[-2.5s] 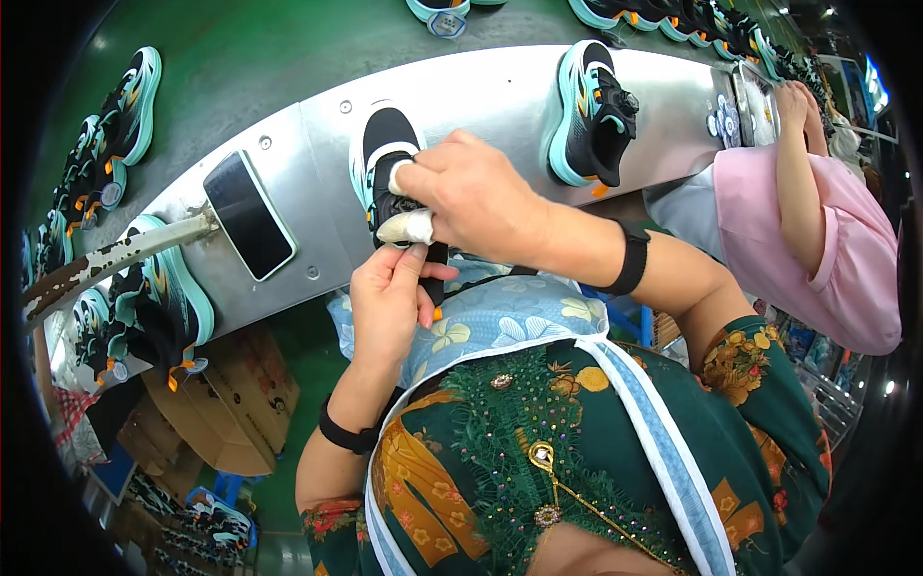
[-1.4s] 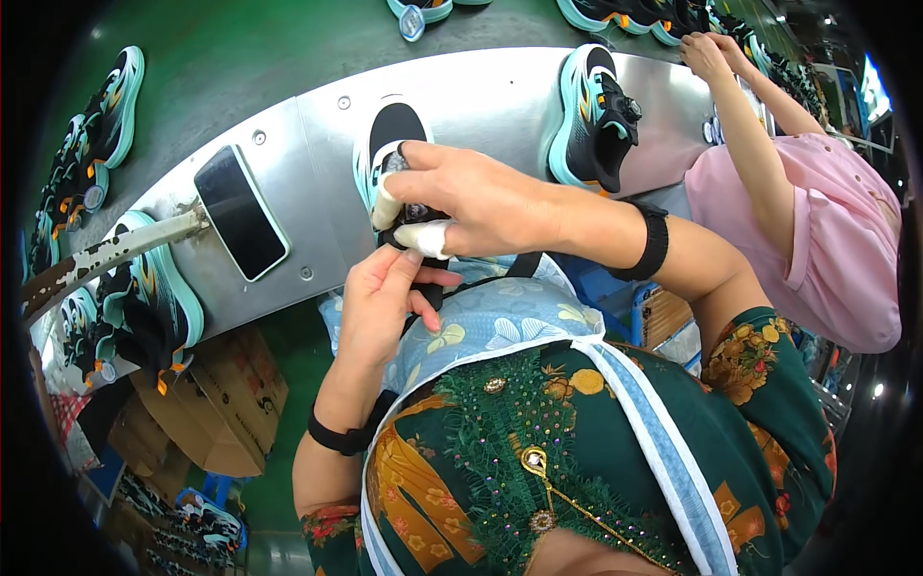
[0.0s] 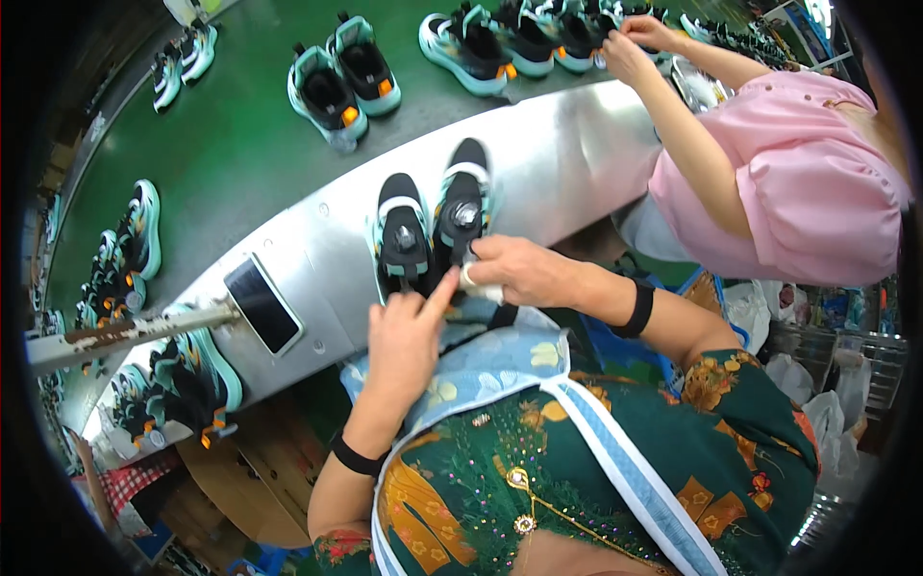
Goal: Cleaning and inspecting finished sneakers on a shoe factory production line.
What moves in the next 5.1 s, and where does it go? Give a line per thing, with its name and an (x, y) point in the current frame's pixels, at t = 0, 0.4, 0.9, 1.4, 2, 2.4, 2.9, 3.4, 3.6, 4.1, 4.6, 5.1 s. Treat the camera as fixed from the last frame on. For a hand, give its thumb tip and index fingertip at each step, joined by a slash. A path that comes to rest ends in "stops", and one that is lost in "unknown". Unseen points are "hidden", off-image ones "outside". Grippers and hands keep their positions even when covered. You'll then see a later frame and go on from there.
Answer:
black and mint sneaker: (402, 242) (245, 176) (188, 186) stops
black and mint sneaker: (461, 209) (289, 157) (216, 143) stops
black and mint sneaker: (325, 98) (325, 98) (320, 101) (360, 210) (360, 210) (360, 210) (360, 210) (360, 210) (360, 210) (360, 225) (387, 247) (387, 243)
black and mint sneaker: (363, 68) (363, 68) (378, 92) (416, 224) (432, 268) (442, 258) (441, 255) (436, 253) (431, 253) (445, 275) stops
left hand: (435, 325)/(452, 275) (284, 217)/(265, 205) (358, 138)/(350, 128) (392, 299)/(388, 270) (320, 323)/(314, 303) (424, 291)/(428, 295) (436, 288)/(439, 283) (440, 290)/(451, 288) (442, 287)/(454, 286) (331, 235)/(323, 227) (349, 269)/(353, 267) (386, 271)/(372, 272)
right hand: (483, 289)/(469, 284) (419, 119)/(406, 80) (400, 126)/(402, 113) (488, 209)/(458, 174) (479, 244)/(425, 234) (470, 255)/(428, 241) (462, 260)/(427, 242) (439, 265)/(423, 239) (430, 273)/(425, 248) (383, 206)/(333, 175) (411, 251)/(364, 241) (402, 256)/(377, 230)

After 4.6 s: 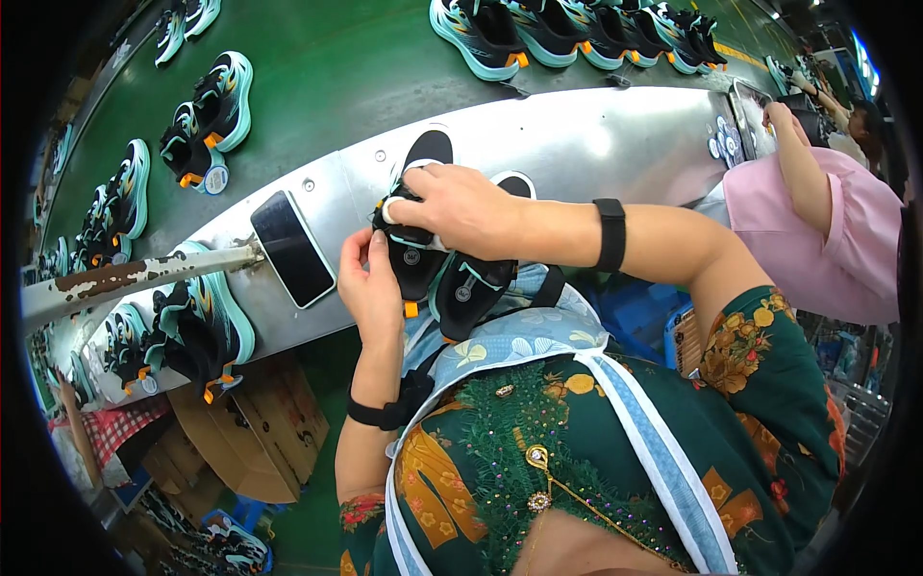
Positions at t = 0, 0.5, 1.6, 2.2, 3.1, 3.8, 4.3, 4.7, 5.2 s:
black and mint sneaker: (414, 219) (417, 216) (452, 248) (472, 265) (472, 265) (472, 265) (472, 265) (475, 251) (475, 254)
black and mint sneaker: (479, 262) (479, 262) (532, 269) (533, 273) (560, 277) (564, 269) (578, 262) (652, 204) (652, 204)
left hand: (371, 235)/(374, 233) (411, 243)/(396, 242) (446, 250)/(455, 224) (516, 304)/(517, 319) (546, 301)/(554, 308) (549, 303)/(559, 315) (380, 315)/(408, 307) (452, 268)/(471, 275) (478, 295)/(493, 300)
right hand: (438, 226)/(393, 211) (430, 231)/(408, 201) (523, 274)/(523, 247) (537, 230)/(517, 215) (543, 289)/(543, 256) (554, 289)/(538, 254) (564, 285)/(550, 235) (497, 265)/(448, 226) (503, 289)/(467, 258)

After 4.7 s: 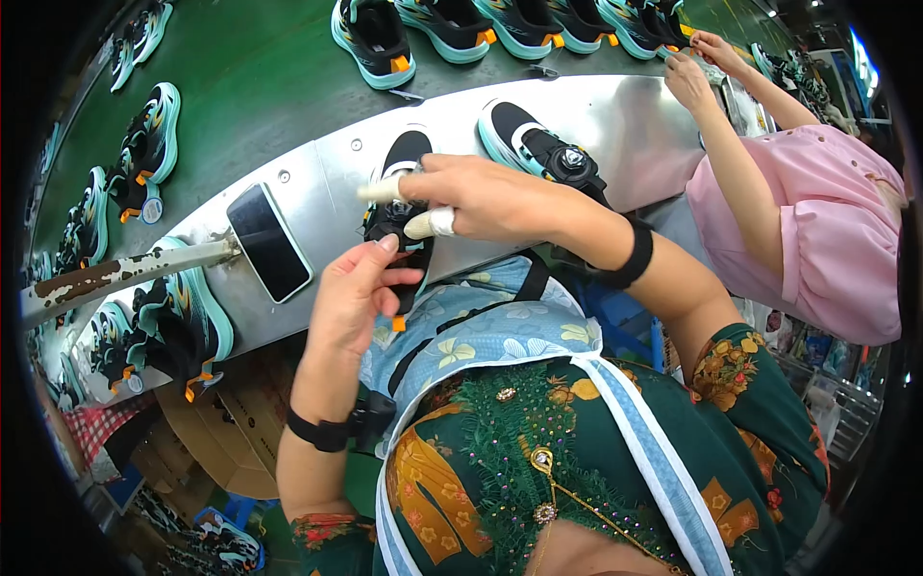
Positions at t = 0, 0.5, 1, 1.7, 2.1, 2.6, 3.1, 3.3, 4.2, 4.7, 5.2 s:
black and mint sneaker: (399, 216) (400, 219) (404, 220) (407, 215) (405, 216) (402, 213) (398, 211) (400, 210) (393, 206) (174, 128) (183, 133)
black and mint sneaker: (545, 156) (545, 156) (545, 156) (545, 156) (545, 156) (545, 156) (545, 156) (545, 156) (461, 191) (215, 85) (212, 82)
black and mint sneaker: (374, 40) (374, 40) (374, 40) (374, 40) (374, 40) (374, 40) (374, 40) (374, 40) (374, 40) (374, 40) outside
black and mint sneaker: (450, 27) (450, 27) (450, 27) (450, 27) (450, 27) (450, 27) (450, 27) (450, 27) (450, 27) (354, 19) outside
left hand: (383, 235)/(404, 244) (409, 256)/(424, 262) (423, 263)/(435, 263) (428, 264)/(440, 273) (424, 262)/(438, 270) (424, 260)/(438, 265) (415, 257)/(433, 267) (417, 258)/(433, 273) (459, 285)/(457, 242) (206, 124)/(196, 114) (403, 46)/(399, 21)
right hand: (418, 226)/(374, 196) (428, 248)/(394, 223) (424, 248)/(407, 218) (423, 244)/(414, 209) (425, 245)/(409, 213) (423, 236)/(414, 202) (425, 248)/(405, 222) (438, 241)/(420, 212) (513, 224)/(499, 172) (374, 81)/(364, 34) (472, 15)/outside

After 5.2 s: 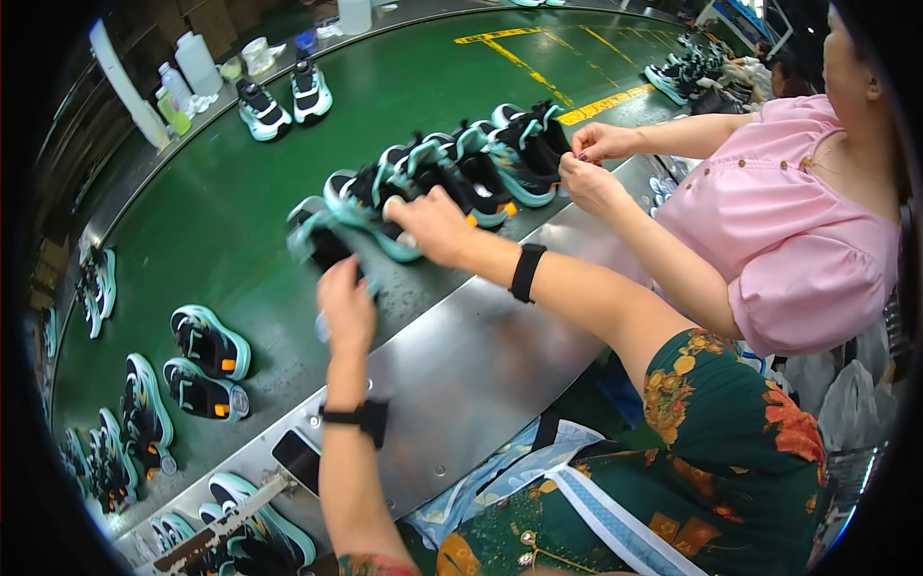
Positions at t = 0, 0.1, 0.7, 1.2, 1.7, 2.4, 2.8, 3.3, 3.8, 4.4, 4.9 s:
black and mint sneaker: (329, 248) (339, 231) (399, 407) (399, 407) (399, 407) (428, 401) (446, 410) (456, 399) (465, 394) (478, 386) (478, 386)
black and mint sneaker: (372, 213) (385, 208) (461, 405) (478, 395) (486, 399) (497, 398) (500, 393) (504, 384) (519, 381) (521, 375) (508, 373)
left hand: (358, 286)/(345, 264) (380, 264)/(370, 243) (451, 459)/(436, 449) (443, 417)/(442, 421) (461, 425)/(461, 421) (437, 418)/(431, 414) (413, 396)/(407, 388) (449, 387)/(442, 368) (459, 390)/(447, 362) (529, 405)/(530, 408) (537, 392)/(543, 392)
right hand: (402, 234)/(393, 220) (407, 230)/(400, 210) (514, 399)/(487, 382) (496, 391)/(462, 391) (509, 390)/(468, 378) (451, 396)/(414, 404) (501, 374)/(477, 359) (510, 389)/(501, 369) (523, 389)/(519, 362) (521, 350)/(513, 343) (536, 379)/(514, 373)

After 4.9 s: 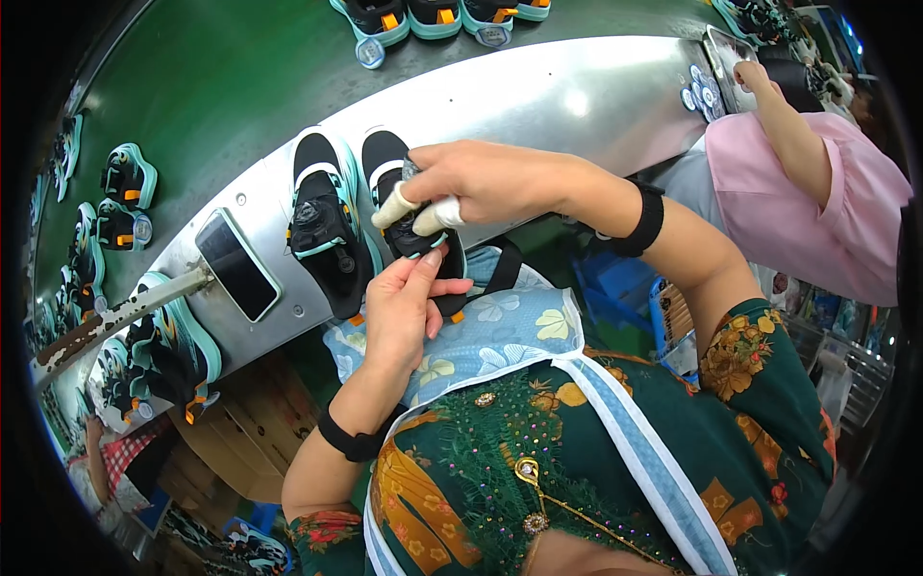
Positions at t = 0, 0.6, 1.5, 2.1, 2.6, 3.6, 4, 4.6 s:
black and mint sneaker: (327, 223) (327, 223) (346, 229) (350, 241) (345, 245) (345, 247) (343, 251) (345, 243)
left hand: (431, 252)/(446, 255) (425, 258)/(444, 275) (348, 219)/(338, 188) (361, 260)/(361, 216) (359, 278)/(359, 221) (361, 279)/(347, 241) (351, 295)/(358, 246) (390, 282)/(335, 221)
right hand: (424, 232)/(398, 216) (430, 239)/(419, 209) (317, 179)/(306, 142) (321, 192)/(309, 160) (320, 194)/(310, 165) (322, 189)/(309, 170) (312, 189)/(305, 168) (363, 276)/(338, 250)

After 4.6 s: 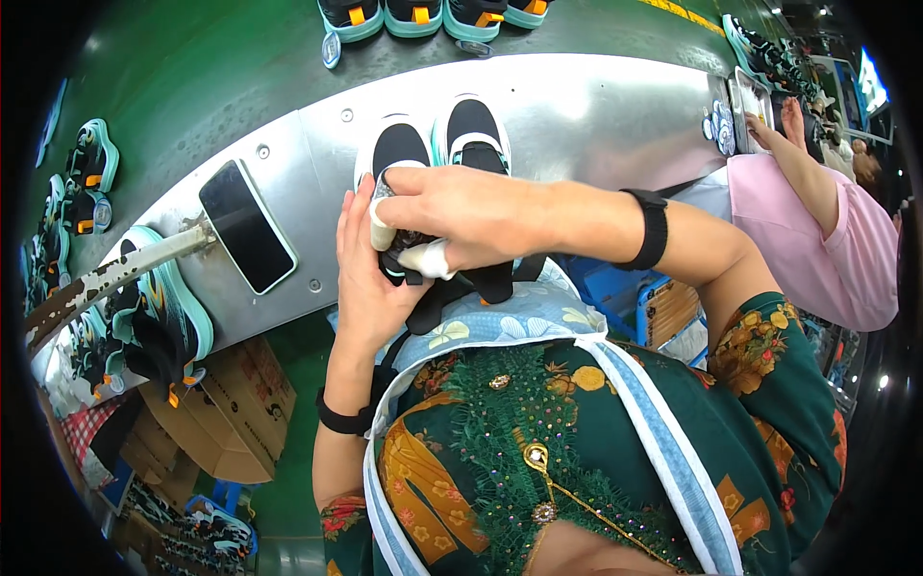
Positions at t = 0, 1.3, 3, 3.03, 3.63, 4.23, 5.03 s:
black and mint sneaker: (404, 219) (393, 198) (156, 88) stops
black and mint sneaker: (477, 187) (476, 187) (192, 40) stops
black and mint sneaker: (350, 17) (350, 17) (403, 160) (393, 157) stops
black and mint sneaker: (412, 16) (412, 16) (502, 182) (500, 185) (492, 172) stops
left hand: (435, 265)/(383, 191) (473, 308)/(482, 253) (416, 246)/(399, 204) (429, 249)/(408, 203) (434, 191)/(431, 168) (423, 188)/(425, 180) (506, 208)/(503, 232)
right hand: (422, 259)/(397, 226) (500, 201)/(468, 166) (516, 221)/(486, 199) (521, 183)/(493, 164) (497, 199)/(457, 169) (490, 194)/(460, 169) (509, 209)/(497, 179)

